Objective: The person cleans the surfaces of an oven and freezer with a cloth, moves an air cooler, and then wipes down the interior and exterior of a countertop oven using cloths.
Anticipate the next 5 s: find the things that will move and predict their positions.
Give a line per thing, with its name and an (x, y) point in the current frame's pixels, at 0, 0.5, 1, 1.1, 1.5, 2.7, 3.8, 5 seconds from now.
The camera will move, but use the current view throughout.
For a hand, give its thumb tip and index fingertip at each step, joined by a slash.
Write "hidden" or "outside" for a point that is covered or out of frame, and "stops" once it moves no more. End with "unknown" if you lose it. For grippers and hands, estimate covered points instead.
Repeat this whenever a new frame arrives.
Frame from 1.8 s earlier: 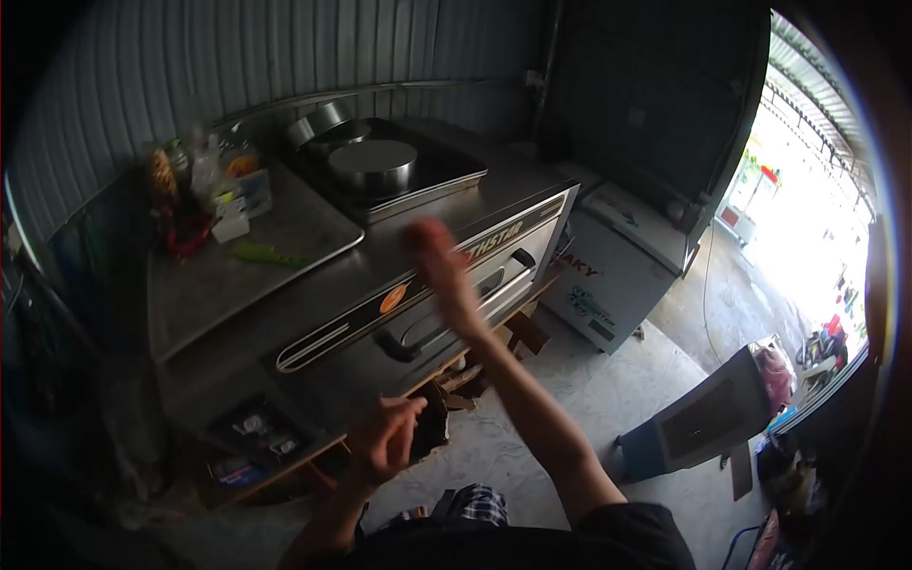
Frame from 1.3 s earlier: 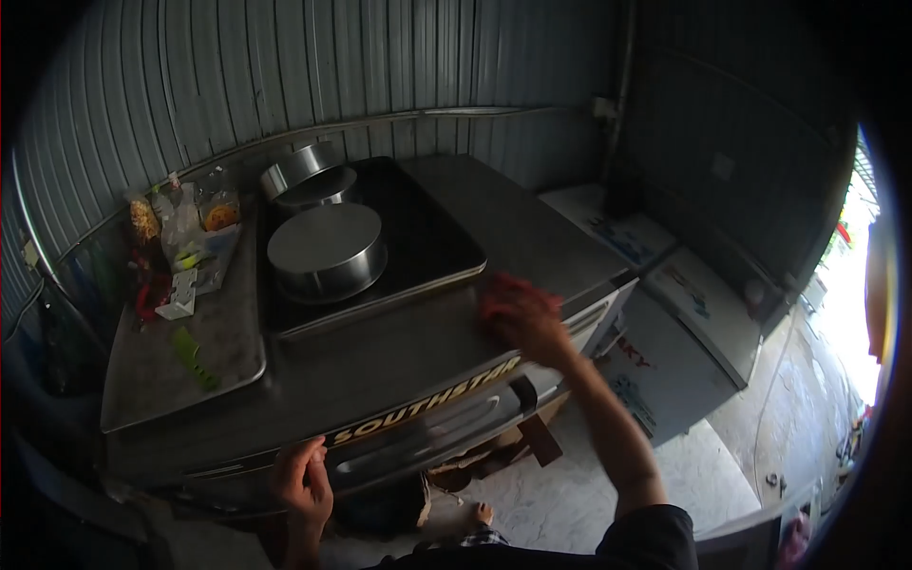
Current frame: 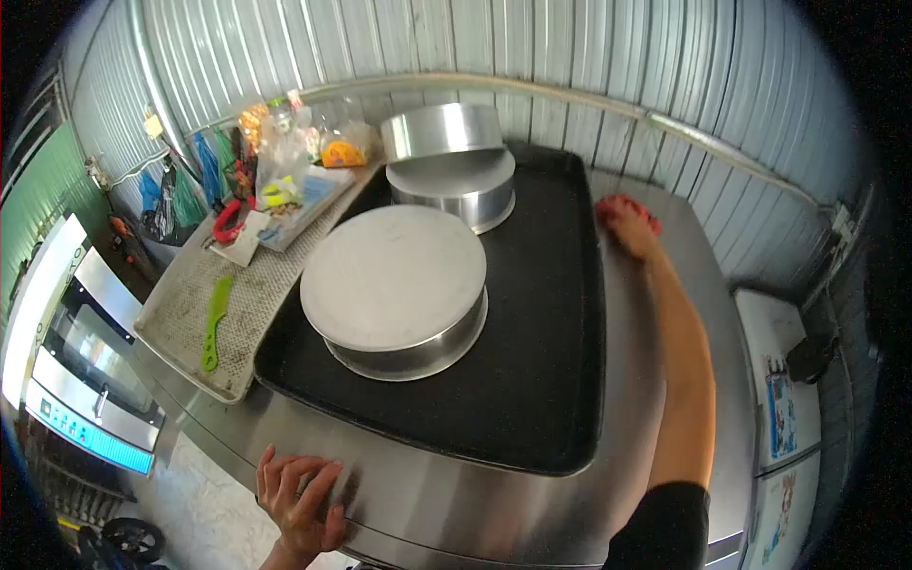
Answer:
red cloth: (627, 214) (650, 429) (705, 500) (604, 500) (747, 454) outside outside outside
left hand: (344, 500)/(335, 466) (352, 262)/(358, 177) (449, 148)/(456, 104) (449, 139)/(457, 98) (399, 238)/(442, 219) unknown
right hand: (608, 222)/(602, 205) (628, 471)/(636, 427) (669, 511)/(686, 484) (568, 523)/(586, 489) (734, 453)/(751, 428) outside unknown

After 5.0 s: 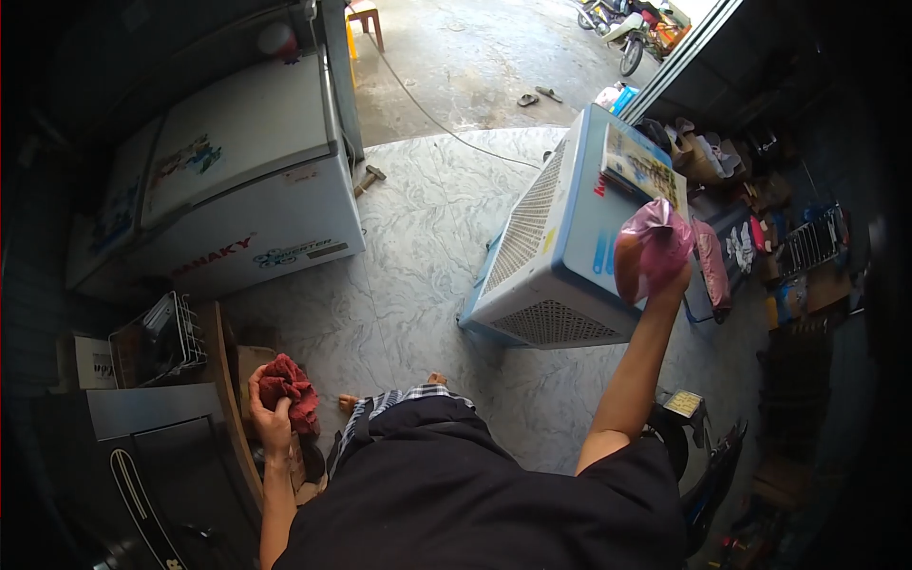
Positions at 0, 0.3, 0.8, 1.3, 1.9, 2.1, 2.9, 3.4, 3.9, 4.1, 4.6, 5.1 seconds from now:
red cloth: (289, 392) (235, 407) (83, 469) (97, 492) (95, 515) (92, 512) hidden outside (117, 564) (95, 541) (87, 513) (40, 445)
pink plastic bag: (656, 245) (656, 227) hidden hidden hidden hidden hidden hidden hidden hidden hidden hidden
left hand: (286, 398)/(269, 366) (242, 417)/(219, 388) (93, 460)/(62, 463) (116, 527)/(100, 536) (119, 526)/(106, 539) (119, 526)/(109, 540) (119, 537)/(114, 560) (124, 541)/(117, 549) (122, 537)/(109, 542) (120, 534)/(105, 540) (108, 502)/(96, 504) (116, 509)/(105, 510)
right hand: (688, 241)/(675, 216) (612, 203)/(616, 189) (267, 182)/(302, 104) (110, 505)/(105, 511) (108, 515)/(110, 529) (98, 509)/(103, 522) unknown

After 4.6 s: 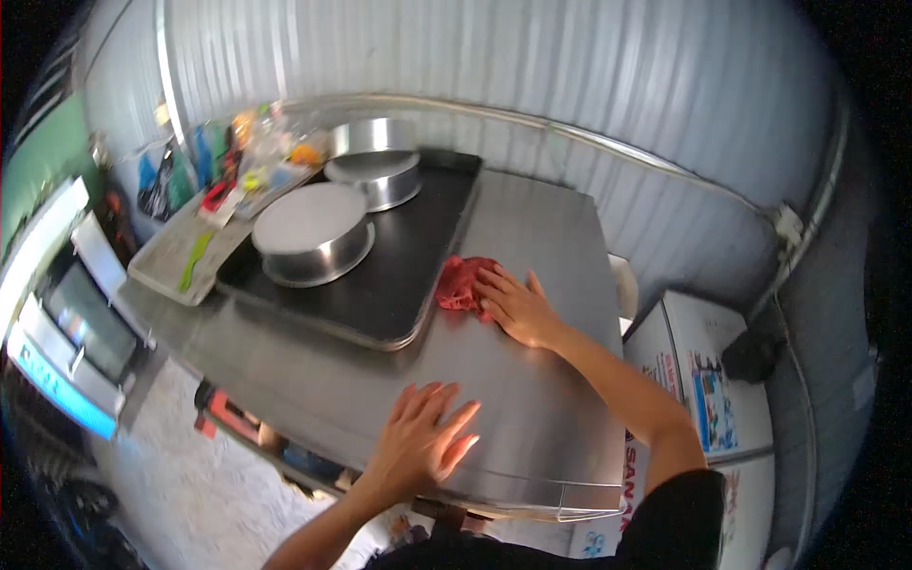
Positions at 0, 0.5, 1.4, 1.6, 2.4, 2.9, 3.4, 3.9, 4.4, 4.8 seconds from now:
red cloth: (463, 284) (549, 196) (616, 510) outside outside (727, 521) (750, 536) outside outside outside
left hand: (473, 442)/(480, 406) (458, 433)/(463, 402) (443, 404)/(449, 387) (444, 401)/(450, 380) (696, 553)/(712, 538) (721, 522)/(731, 505) (720, 522)/(728, 506) (715, 521)/(728, 508) (709, 530)/(724, 521) outside
right hand: (485, 303)/(478, 284) (555, 213)/(558, 208) (633, 506)/(624, 500) outside/(677, 563) outside (714, 530)/(727, 513) (753, 527)/(762, 521) outside outside outside

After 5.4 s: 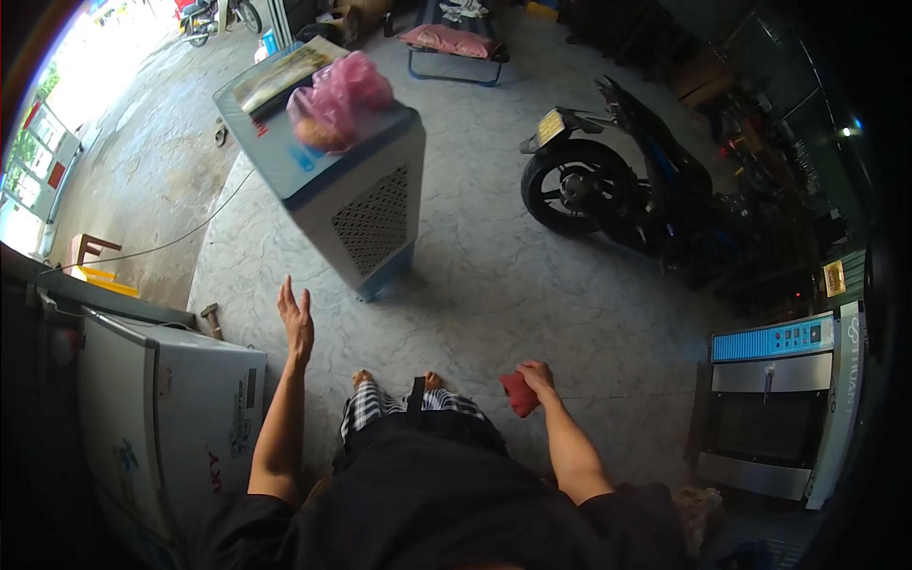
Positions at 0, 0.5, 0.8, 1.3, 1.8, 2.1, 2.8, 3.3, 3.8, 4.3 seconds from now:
red cloth: (519, 393) (489, 237) (458, 154) (434, 129) (414, 114) (366, 130) (319, 174) (350, 80) (236, 107) (199, 84)
blue and white air cooler: (342, 178) (342, 178) (327, 179) (309, 176) (300, 223) (260, 261) (222, 308) (245, 340) stops
right hand: (515, 363)/(519, 363) (482, 208)/(477, 191) (440, 113)/(435, 111) (391, 95)/(389, 104) (360, 99)/(353, 107) (307, 122)/(305, 128) (264, 167)/(259, 175) (332, 73)/(342, 76) (227, 102)/(225, 109) (196, 81)/(197, 87)

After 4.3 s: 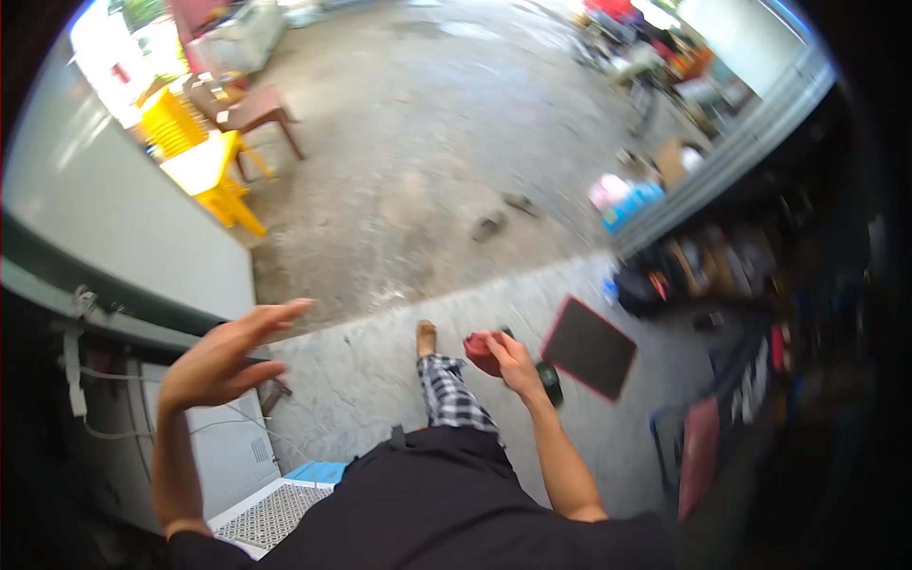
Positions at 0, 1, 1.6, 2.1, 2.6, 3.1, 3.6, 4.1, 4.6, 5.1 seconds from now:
red cloth: (483, 352) (305, 71) (323, 24) (327, 6) outside outside outside outside outside outside
left hand: (288, 372)/(305, 293) (304, 78)/(307, 80) (319, 25)/(319, 27) (314, 15)/(313, 15) (342, 5)/(343, 5) outside outside outside outside outside
right hand: (488, 339)/(480, 337) (325, 70)/(322, 78) (341, 32)/(337, 34) (340, 7)/(336, 10) outside outside outside outside outside outside

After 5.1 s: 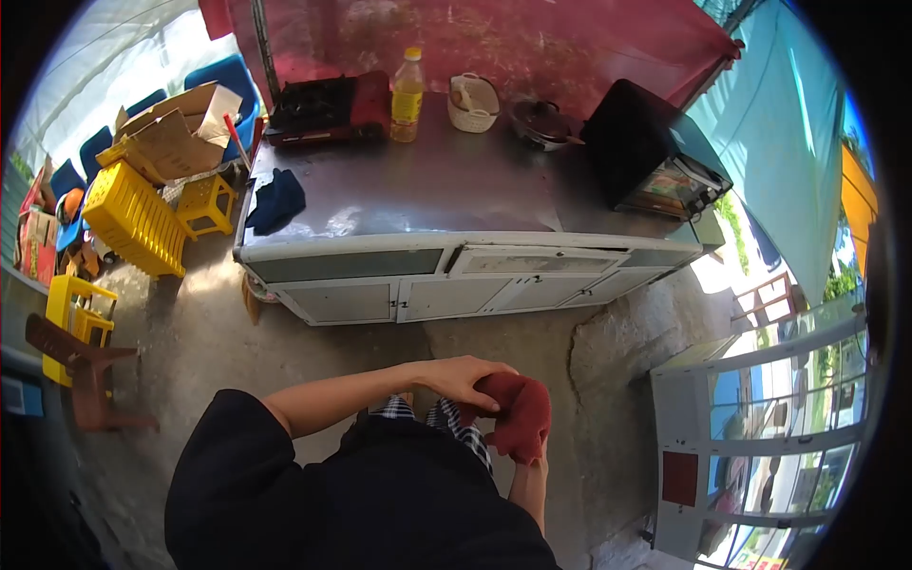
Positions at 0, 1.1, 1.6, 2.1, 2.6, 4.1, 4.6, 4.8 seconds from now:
red cloth: (514, 412) (263, 307) (292, 206) (435, 195) stops
dark blue cloth: (276, 201) (286, 206) (543, 182) (606, 213) (587, 164) (670, 290) (644, 299) (656, 302)
countertop oven glass door: (673, 191) (673, 191) (673, 191) (673, 191) (673, 191) (665, 247) (639, 253) (642, 253)
left hand: (498, 407)/(516, 369) (253, 288)/(260, 290) (284, 187)/(296, 194) (413, 183)/(408, 185) (552, 196)/(550, 165) (668, 189)/(664, 179) (681, 156)/(681, 148) (687, 141)/(689, 134)
right hand: (498, 410)/(507, 388) (278, 218)/(270, 207) (538, 189)/(550, 188) (599, 221)/(597, 204) (581, 174)/(586, 160) (673, 274)/(665, 273) (649, 285)/(642, 281) (661, 288)/(655, 288)

